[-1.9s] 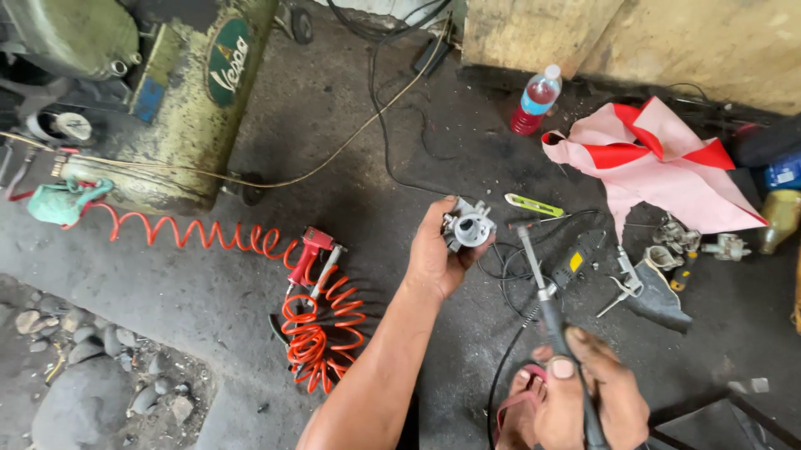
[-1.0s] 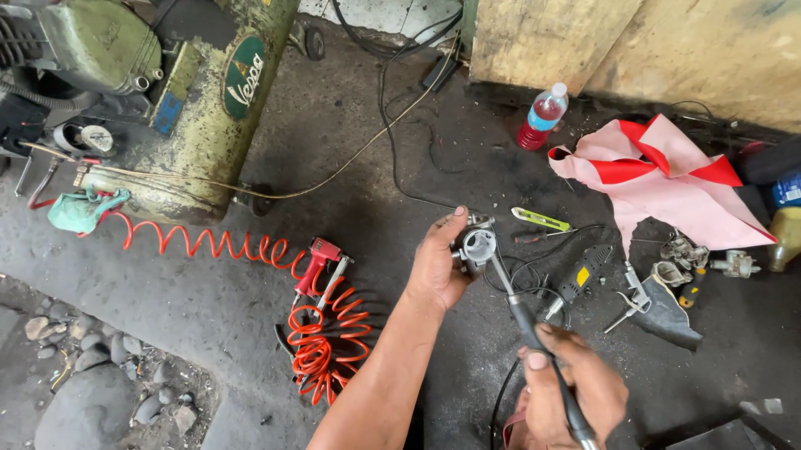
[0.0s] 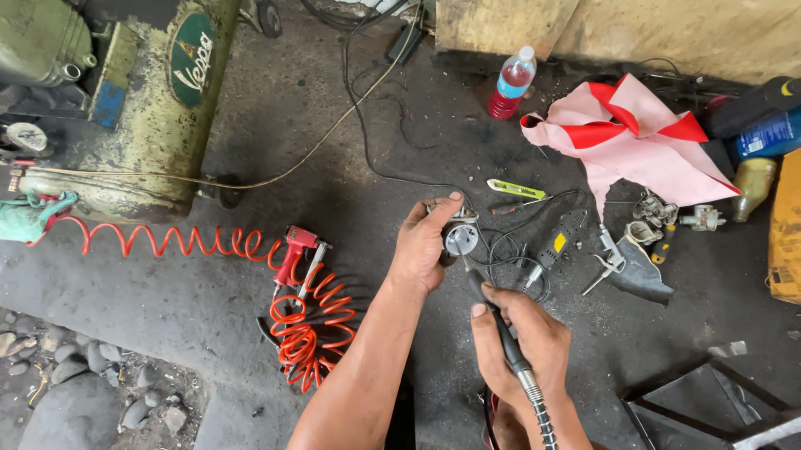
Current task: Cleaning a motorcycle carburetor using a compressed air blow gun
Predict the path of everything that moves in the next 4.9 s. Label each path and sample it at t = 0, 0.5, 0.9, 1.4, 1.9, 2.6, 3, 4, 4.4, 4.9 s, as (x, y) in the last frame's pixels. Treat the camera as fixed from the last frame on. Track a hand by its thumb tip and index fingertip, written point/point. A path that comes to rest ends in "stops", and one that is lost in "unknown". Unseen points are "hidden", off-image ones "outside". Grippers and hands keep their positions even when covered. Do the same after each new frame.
silver metal carburetor: (459, 234) (461, 234) (461, 233) (463, 234) (463, 235) (463, 234) (462, 235) (437, 216) (451, 232) (455, 234)
black flex-shaft rotary tool handpiece: (499, 325) (505, 326) (507, 323) (509, 325) (513, 323) (509, 324) (501, 326) (519, 335) (501, 327) (492, 323)
left hand: (460, 195)/(448, 206) (460, 194)/(447, 207) (460, 195)/(447, 207) (461, 194)/(448, 207) (464, 195)/(452, 207) (460, 196)/(444, 210) (458, 197)/(442, 215) (412, 183)/(439, 193) (437, 192)/(432, 205) (441, 195)/(435, 209)
right hand: (482, 309)/(485, 291) (486, 306)/(491, 289) (488, 305)/(491, 288) (491, 305)/(493, 290) (493, 303)/(497, 288) (488, 306)/(493, 290) (482, 306)/(486, 288) (511, 327)/(517, 305) (485, 311)/(488, 293) (477, 306)/(480, 288)

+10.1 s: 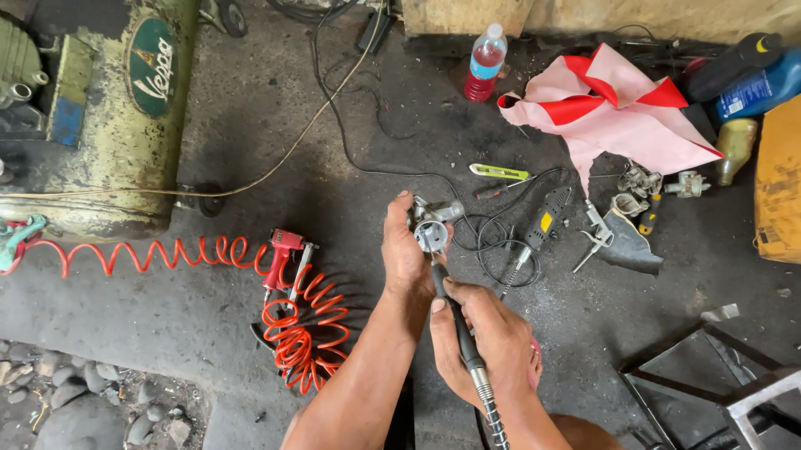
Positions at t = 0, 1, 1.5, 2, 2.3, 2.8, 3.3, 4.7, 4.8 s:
left hand: (405, 193)/(410, 199) (403, 191)/(408, 199) (405, 190)/(404, 198) (407, 189)/(402, 207) (409, 188)/(405, 203) (423, 187)/(414, 208) stops

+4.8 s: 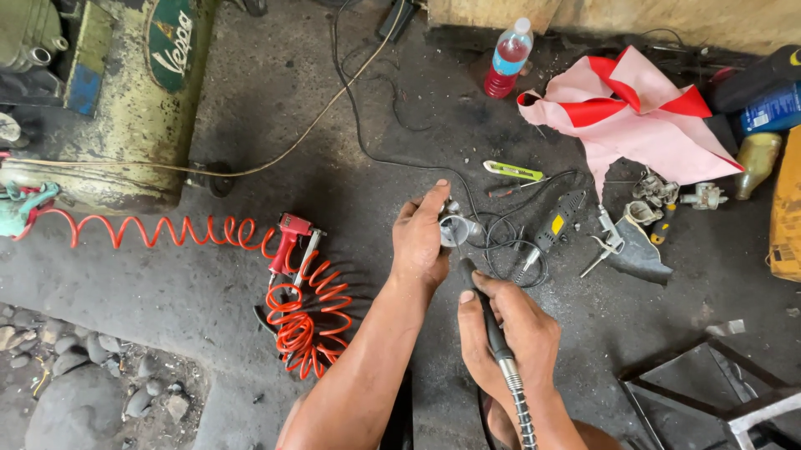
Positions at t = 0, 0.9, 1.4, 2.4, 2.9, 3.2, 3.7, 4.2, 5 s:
left hand: (444, 183)/(433, 203) (446, 184)/(434, 202) (442, 183)/(431, 205) (443, 183)/(432, 205) (444, 183)/(433, 204) (444, 185)/(433, 205) (442, 186)/(434, 199) (434, 185)/(437, 204) (427, 182)/(433, 194)

